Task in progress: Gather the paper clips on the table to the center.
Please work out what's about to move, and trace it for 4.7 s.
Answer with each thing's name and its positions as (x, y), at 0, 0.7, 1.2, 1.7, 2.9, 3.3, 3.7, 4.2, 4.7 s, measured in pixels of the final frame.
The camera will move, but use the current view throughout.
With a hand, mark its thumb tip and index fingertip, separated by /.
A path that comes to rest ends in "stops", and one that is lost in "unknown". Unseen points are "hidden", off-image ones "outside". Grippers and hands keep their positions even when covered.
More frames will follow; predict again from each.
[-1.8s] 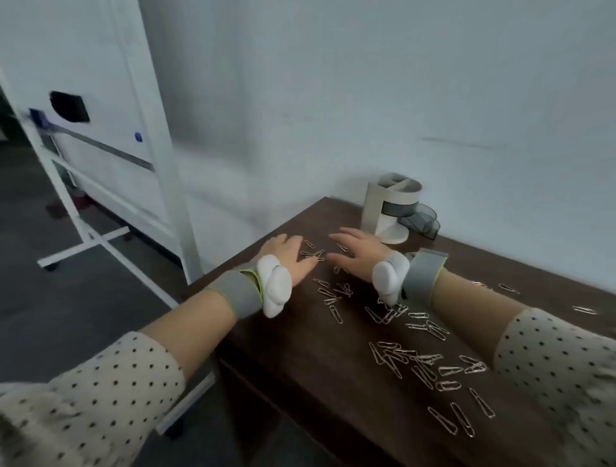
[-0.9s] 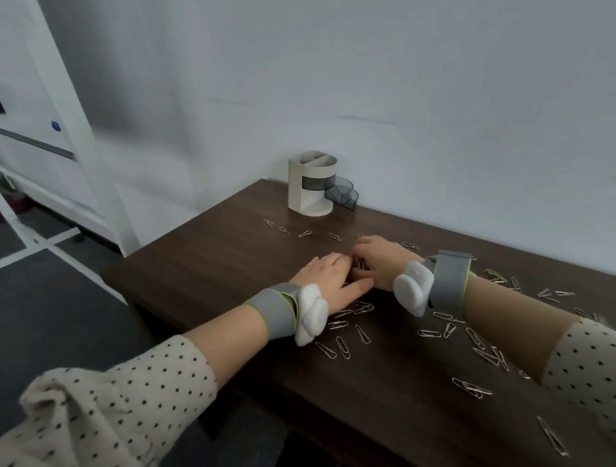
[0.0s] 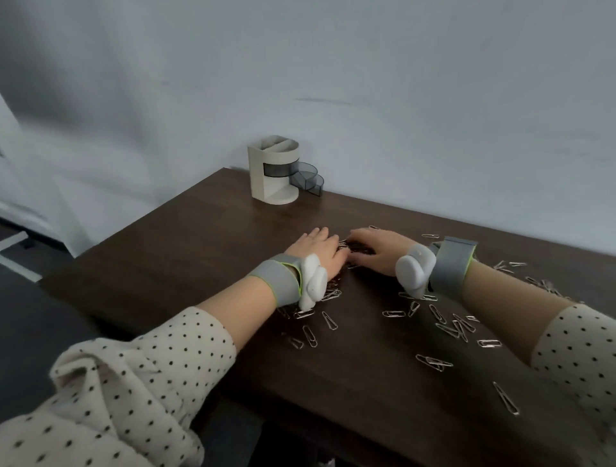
pile of metal paper clips: (339, 270) (346, 302) (386, 284) outside outside outside outside outside outside
left hand: (345, 247)/(335, 236) (373, 330)/(333, 261) (569, 324)/(538, 296) outside outside outside outside outside outside
right hand: (344, 253)/(345, 242) (341, 269)/(334, 252) (559, 294)/(538, 283) outside outside outside outside outside outside

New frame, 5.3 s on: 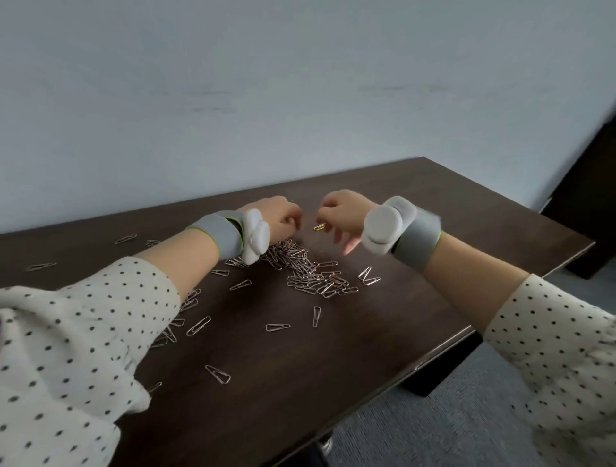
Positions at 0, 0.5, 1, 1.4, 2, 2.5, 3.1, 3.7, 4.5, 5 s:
pile of metal paper clips: (306, 270) (293, 279) (259, 282) (261, 288) (227, 303) (234, 273) (199, 308) (207, 288) (146, 313) (116, 341)
left hand: (284, 223)/(298, 232) (294, 255)/(284, 258) (275, 227)/(297, 227) (279, 237)/(297, 244) (240, 255)/(250, 269) (315, 306)/(309, 297) (217, 259)/(238, 255) (194, 237)/(221, 239) (115, 259)/(132, 259) (58, 313)/(76, 281)
right hand: (322, 216)/(319, 225) (302, 259)/(294, 261) (321, 227)/(304, 231) (359, 244)/(346, 250) (275, 252)/(268, 264) (323, 288)/(324, 297) (250, 298)/(247, 305) (227, 193)/(230, 196) (151, 214)/(142, 227) (117, 296)/(119, 266)

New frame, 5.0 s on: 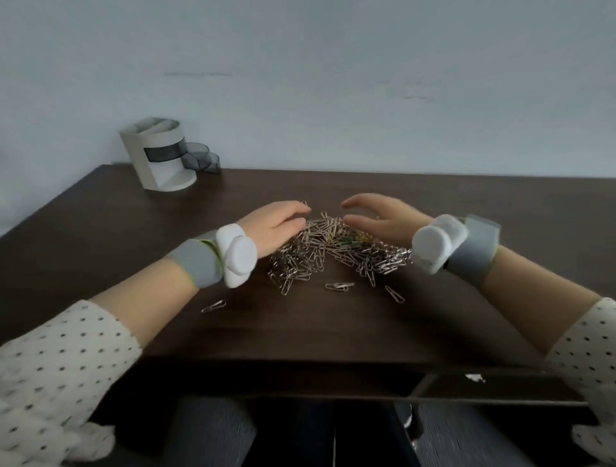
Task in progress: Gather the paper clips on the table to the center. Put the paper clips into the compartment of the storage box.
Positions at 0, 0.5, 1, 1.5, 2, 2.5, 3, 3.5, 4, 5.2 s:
beige storage box with translucent swivel trays: (164, 154) (164, 154) (164, 154) (164, 154) (164, 154) (164, 154) (164, 154) (160, 153) (217, 151) (293, 162)
pile of metal paper clips: (332, 248) (330, 263) (312, 255) (332, 245) (329, 248) (314, 244) (308, 239) stops
left hand: (306, 218)/(311, 204) (223, 313)/(228, 236) (314, 285)/(304, 218) (343, 243)/(317, 205) (337, 209)/(345, 210) (310, 205)/(324, 207) (195, 168)/(187, 149) (204, 179)/(196, 152) (250, 174)/(247, 174) (277, 168)/(273, 165)
right hand: (340, 219)/(336, 202) (409, 306)/(390, 238) (318, 282)/(320, 219) (350, 193)/(346, 198) (351, 183)/(337, 201) (322, 199)/(313, 207) (244, 206)/(247, 207) (228, 201)/(230, 204) (277, 194)/(276, 198) (306, 276)/(289, 219)

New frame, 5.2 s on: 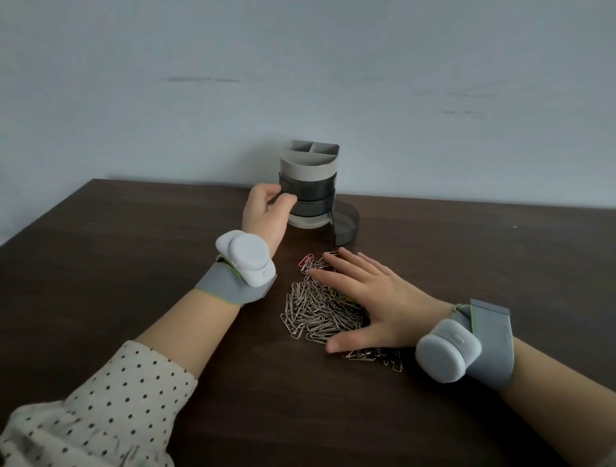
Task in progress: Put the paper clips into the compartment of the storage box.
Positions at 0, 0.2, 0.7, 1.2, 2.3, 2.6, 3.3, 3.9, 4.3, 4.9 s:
pile of metal paper clips: (327, 308) (319, 307) (312, 311) (332, 304) stops
handful of silver and yellow paper clips: hidden (348, 297) (341, 307) (343, 273) (363, 160) (351, 189) (333, 196) (322, 198) stops
left hand: (291, 196)/(286, 191) (299, 205)/(285, 190) (320, 228)/(335, 222) (321, 231)/(335, 223) (356, 219)/(335, 221) (355, 220)/(330, 224) (327, 210)/(326, 181) (293, 232)/(297, 214) (320, 228)/(330, 215) (311, 221)/(303, 221)
right hand: (323, 345)/(304, 265) (321, 319)/(310, 269) (312, 333)/(299, 281) (318, 282)/(324, 269) (363, 119)/(361, 131) (369, 120)/(362, 140) (416, 120)/(371, 129) (353, 213)/(343, 200) (362, 254)/(350, 254) (352, 206)/(348, 189)

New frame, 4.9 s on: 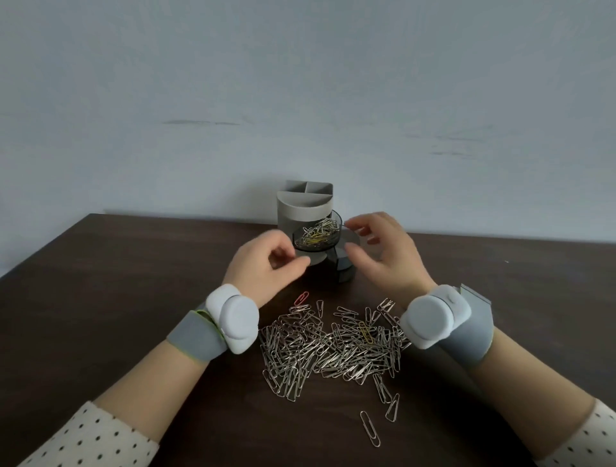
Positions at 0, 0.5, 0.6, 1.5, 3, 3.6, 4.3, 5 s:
beige storage box with translucent swivel trays: (308, 225) (305, 221) (306, 221) (304, 222) (305, 222) (305, 221) (308, 208) (308, 208)
handful of silver and yellow paper clips: (318, 234) (311, 233) (312, 236) (302, 227) (305, 230) (303, 225) stops
left hand: (306, 259)/(298, 260) (301, 237)/(305, 222) (301, 240)/(307, 227) (281, 226)/(283, 216) (288, 239)/(295, 221) (292, 229)/(284, 209) (266, 237)/(268, 223) (324, 355)/(317, 289)
right hand: (347, 244)/(343, 228) (324, 239)/(317, 226) (321, 246)/(316, 231) (326, 249)/(315, 224) (317, 239)/(321, 217) (319, 239)/(321, 207) (349, 255)/(357, 233) (377, 371)/(365, 297)

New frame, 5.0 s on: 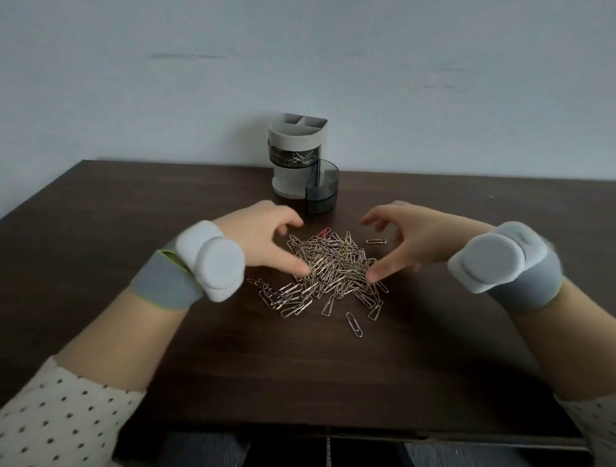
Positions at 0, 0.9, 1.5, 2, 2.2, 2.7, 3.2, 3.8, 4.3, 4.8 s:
pile of metal paper clips: (327, 270) (332, 250) (334, 200) (329, 151) (330, 167) (323, 179) (322, 178) (322, 178) (321, 176) (308, 177)
left hand: (314, 270)/(308, 219) (326, 255)/(327, 237) (325, 212)/(328, 196) (322, 161)/(323, 148) (323, 157)/(325, 152) (323, 156)/(326, 151) (308, 156)/(327, 154) (311, 186)/(313, 175) (313, 175)/(310, 167) (302, 189)/(285, 179)
right hand: (362, 279)/(353, 225) (332, 264)/(333, 248) (335, 208)/(335, 205) (331, 161)/(329, 154) (330, 160)/(323, 159) (320, 146)/(312, 149) (340, 145)/(324, 131) (352, 188)/(319, 164) (338, 182)/(323, 159) (340, 185)/(326, 173)

